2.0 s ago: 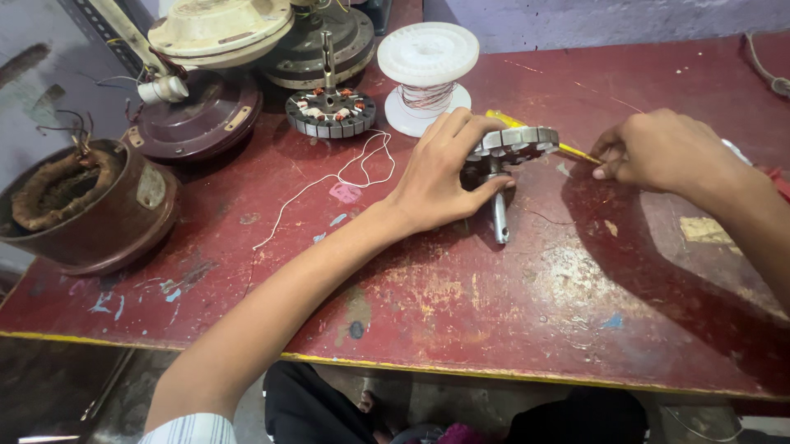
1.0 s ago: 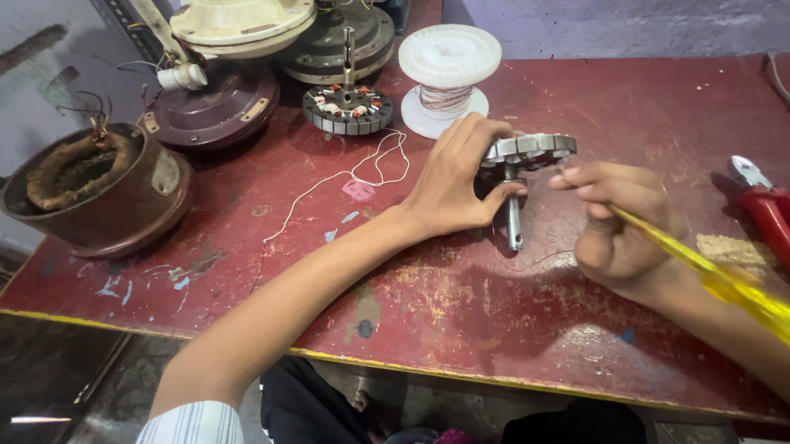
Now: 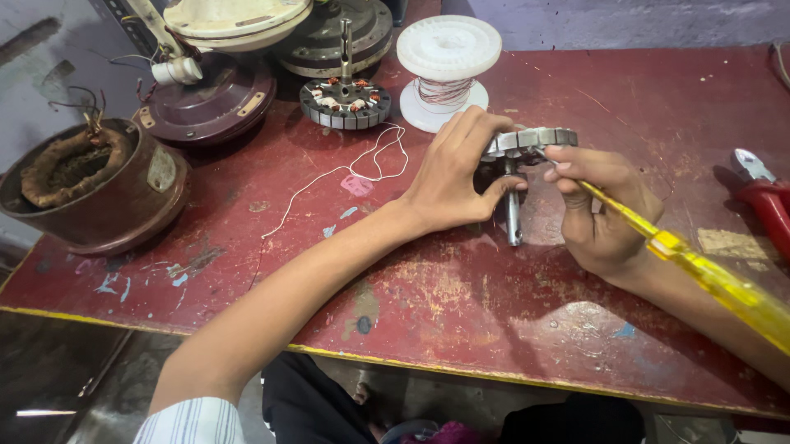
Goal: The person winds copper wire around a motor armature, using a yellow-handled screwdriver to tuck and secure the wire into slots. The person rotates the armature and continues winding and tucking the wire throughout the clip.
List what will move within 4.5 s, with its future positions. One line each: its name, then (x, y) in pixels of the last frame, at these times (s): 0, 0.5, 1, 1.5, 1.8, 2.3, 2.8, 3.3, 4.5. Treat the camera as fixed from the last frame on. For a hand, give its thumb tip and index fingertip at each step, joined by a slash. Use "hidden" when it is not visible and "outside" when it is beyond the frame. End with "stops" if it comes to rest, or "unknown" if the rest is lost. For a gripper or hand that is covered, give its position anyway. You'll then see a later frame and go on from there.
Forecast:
yellow-handled screwdriver: (664, 243) (673, 230) (647, 233) (595, 271) (650, 231) (626, 250) (728, 83) (641, 21) (650, 18)
right hand: (561, 174)/(567, 167) (566, 175)/(568, 169) (550, 170)/(555, 170) (531, 185)/(535, 181) (553, 172)/(550, 173) (555, 168)/(550, 168) (642, 74)/(632, 84) (570, 95)/(570, 92) (566, 94)/(564, 90)

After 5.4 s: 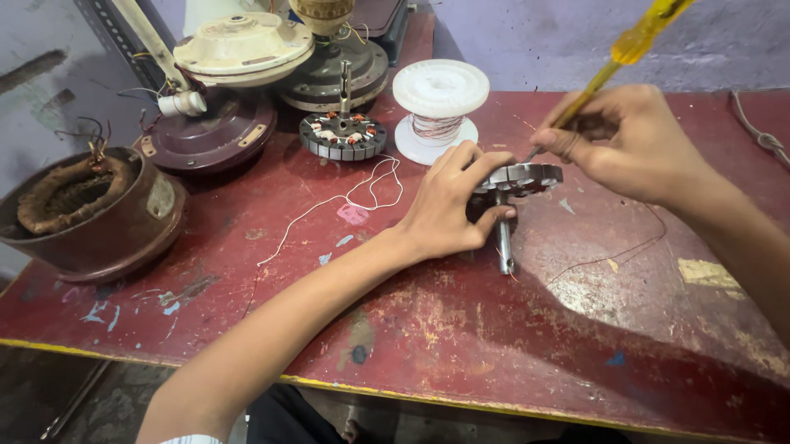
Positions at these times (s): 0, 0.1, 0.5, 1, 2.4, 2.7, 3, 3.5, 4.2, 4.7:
yellow-handled screwdriver: (617, 62) (605, 72) (596, 108) (599, 56) (603, 62) (615, 69) (549, 149) (567, 184) stops
thin copper wire: (663, 231) (663, 231) (663, 231) (663, 231) (663, 231) (663, 231) (663, 231) (663, 231) (606, 168) (594, 148)
left hand: (510, 213)/(511, 157) (509, 213)/(509, 158) (508, 212)/(508, 155) (509, 213)/(510, 163) (509, 211)/(509, 163) (511, 209)/(509, 166) (511, 212)/(511, 163) (512, 212)/(511, 164) (509, 211)/(506, 165) (506, 196)/(508, 163)
right hand: (543, 139)/(543, 137) (537, 143)/(538, 139) (532, 156)/(531, 151) (544, 120)/(544, 129) (553, 114)/(549, 121) (584, 127)/(588, 143) (571, 184)/(583, 180) (561, 180)/(585, 161) (497, 272)/(514, 238) (542, 244)/(531, 250)

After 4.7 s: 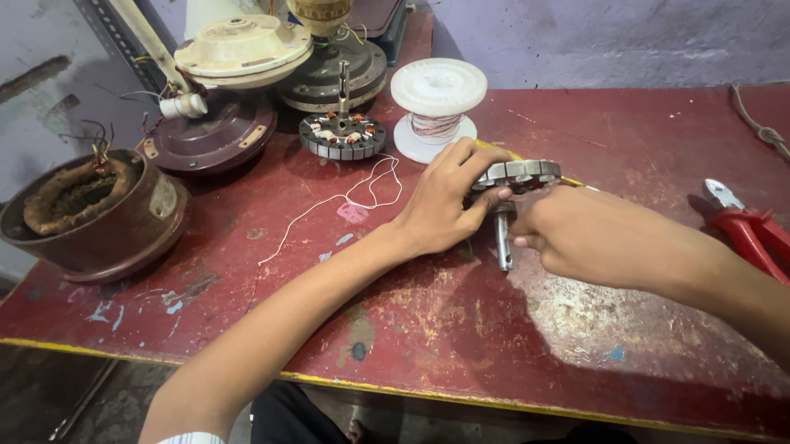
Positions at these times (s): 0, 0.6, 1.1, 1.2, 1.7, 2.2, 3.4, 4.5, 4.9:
thin copper wire: (590, 143) (553, 163) (544, 164) (544, 163) (537, 139) (514, 137) (522, 131) (519, 208) (653, 210)
left hand: (505, 193)/(507, 160) (515, 193)/(510, 160) (515, 191)/(511, 159) (517, 191)/(513, 158) (514, 193)/(511, 157) (513, 193)/(515, 152) (514, 191)/(510, 142) (513, 190)/(516, 155) (503, 189)/(513, 156)
right hand: (543, 240)/(532, 247) (566, 175)/(585, 162) (565, 160)/(575, 150) (563, 155)/(567, 141) (546, 145)/(555, 128) (519, 136)/(542, 127) (538, 151)/(540, 147) (523, 217)/(537, 224) (518, 226)/(539, 231)

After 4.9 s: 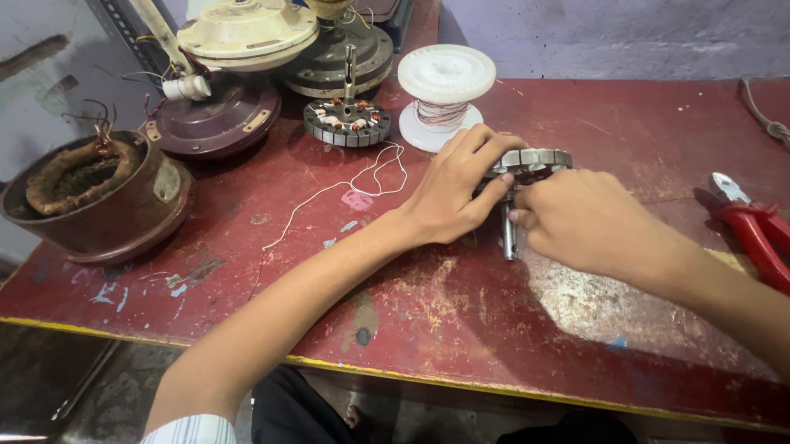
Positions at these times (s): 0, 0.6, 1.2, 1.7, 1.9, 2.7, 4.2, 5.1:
thin copper wire: (660, 201) (652, 217) (656, 220) (657, 212) (659, 216) (522, 205) (578, 234) (578, 234)
right hand: (521, 217)/(542, 223) (518, 246)/(528, 236) (505, 220)/(533, 227) (526, 234)/(528, 226) (535, 240)/(533, 230) (527, 242)/(528, 239) (518, 168)/(535, 142) (524, 186)/(530, 148)

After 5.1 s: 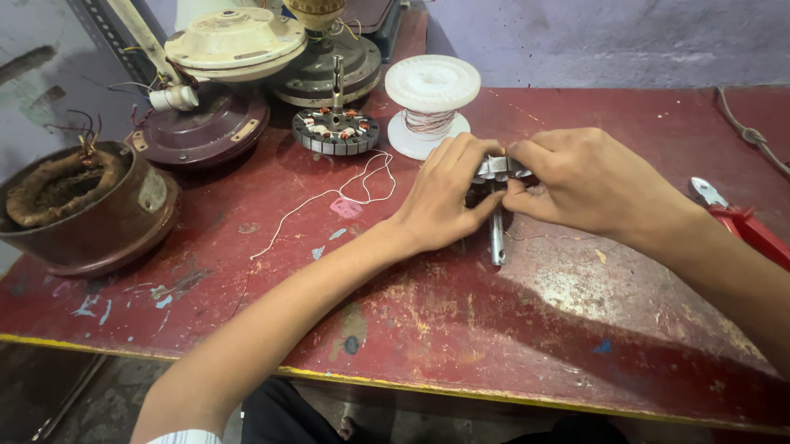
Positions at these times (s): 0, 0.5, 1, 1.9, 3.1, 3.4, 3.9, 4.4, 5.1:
thin copper wire: (562, 237) (562, 237) (562, 237) (562, 237) (562, 237) (562, 237) (531, 234) (507, 231) (540, 204)
left hand: (502, 193)/(496, 151) (500, 201)/(490, 156) (497, 198)/(483, 155) (502, 197)/(487, 152) (494, 196)/(475, 174) (471, 216)/(464, 174) (459, 190)/(468, 166) (465, 184)/(487, 161) (468, 189)/(495, 168)
right hand: (511, 193)/(517, 155) (527, 184)/(527, 161) (522, 184)/(521, 159) (524, 180)/(519, 156) (516, 183)/(510, 158) (516, 185)/(505, 140) (529, 180)/(537, 150) (523, 233)/(528, 238) (562, 210)/(564, 211)

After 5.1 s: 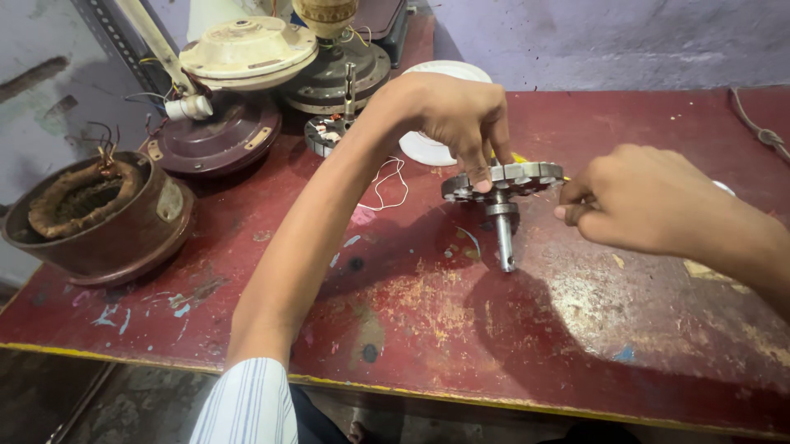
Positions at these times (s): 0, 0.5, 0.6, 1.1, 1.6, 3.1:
right hand: (575, 213)/(577, 214) (547, 210)/(575, 170) (541, 194)/(547, 157) (529, 192)/(523, 157) (524, 203)/(528, 164) (512, 193)/(519, 167)

